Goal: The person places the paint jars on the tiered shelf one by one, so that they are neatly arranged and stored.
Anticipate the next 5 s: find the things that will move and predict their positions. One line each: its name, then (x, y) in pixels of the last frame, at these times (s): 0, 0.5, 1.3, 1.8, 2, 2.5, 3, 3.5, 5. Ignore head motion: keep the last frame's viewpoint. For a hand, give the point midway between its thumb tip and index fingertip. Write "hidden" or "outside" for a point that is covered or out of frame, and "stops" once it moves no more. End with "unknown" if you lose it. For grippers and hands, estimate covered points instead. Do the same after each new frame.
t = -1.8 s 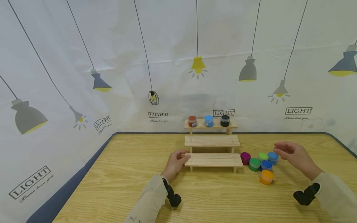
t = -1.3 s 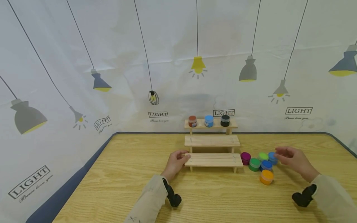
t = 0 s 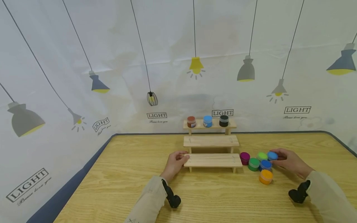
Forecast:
light blue paint jar: (272, 157) (272, 157) (278, 155) (275, 149) (271, 148) (255, 147) (240, 145) (222, 143) (194, 139)
right hand: (265, 154) (265, 155) (271, 151) (269, 146) (265, 145) (250, 144) (234, 142) (218, 141) (191, 136)

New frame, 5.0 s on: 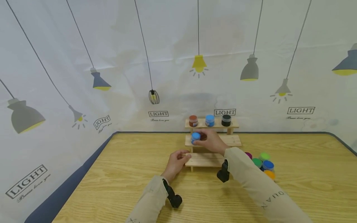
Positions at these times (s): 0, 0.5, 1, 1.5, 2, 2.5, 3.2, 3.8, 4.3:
right hand: (193, 136) (192, 136) (193, 135) (192, 136) (193, 136) (198, 138) (214, 149) (241, 149) (258, 156)

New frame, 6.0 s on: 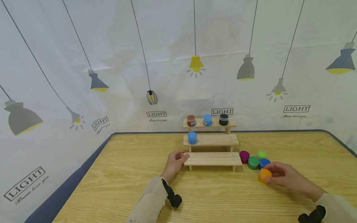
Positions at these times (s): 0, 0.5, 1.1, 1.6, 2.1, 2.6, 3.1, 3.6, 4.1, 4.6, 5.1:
orange paint jar: (265, 176) (265, 177) (264, 177) (263, 175) (253, 167) (240, 160) (223, 150) (212, 140) (209, 138) stops
right hand: (260, 170) (259, 171) (258, 172) (256, 168) (248, 161) (236, 154) (220, 146) (209, 137) (206, 135) stops

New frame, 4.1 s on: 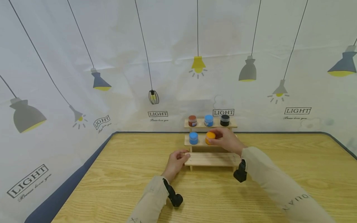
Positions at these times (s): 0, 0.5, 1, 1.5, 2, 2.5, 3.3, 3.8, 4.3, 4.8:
right hand: (207, 135) (207, 135) (207, 135) (206, 135) (209, 135) (219, 136) (247, 142) (260, 152) (263, 158) (261, 160)

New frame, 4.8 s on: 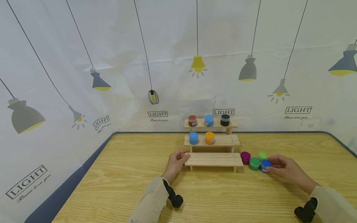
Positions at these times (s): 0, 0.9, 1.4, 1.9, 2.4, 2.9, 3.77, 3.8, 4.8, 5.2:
dark blue paint jar: (266, 166) (266, 166) (266, 168) (265, 168) (268, 166) (264, 158) (240, 144) (239, 144) (228, 138) (228, 138)
right hand: (262, 160) (261, 163) (259, 164) (259, 164) (262, 161) (258, 152) (235, 141) (234, 141) (224, 134) (224, 135)

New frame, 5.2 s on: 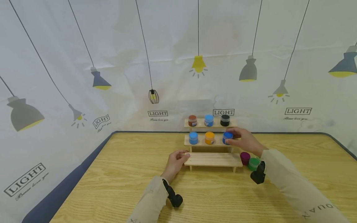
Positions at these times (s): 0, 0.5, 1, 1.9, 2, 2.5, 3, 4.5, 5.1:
right hand: (223, 135) (224, 135) (223, 135) (233, 136) (236, 136) (252, 140) (260, 146) (256, 154) (258, 153)

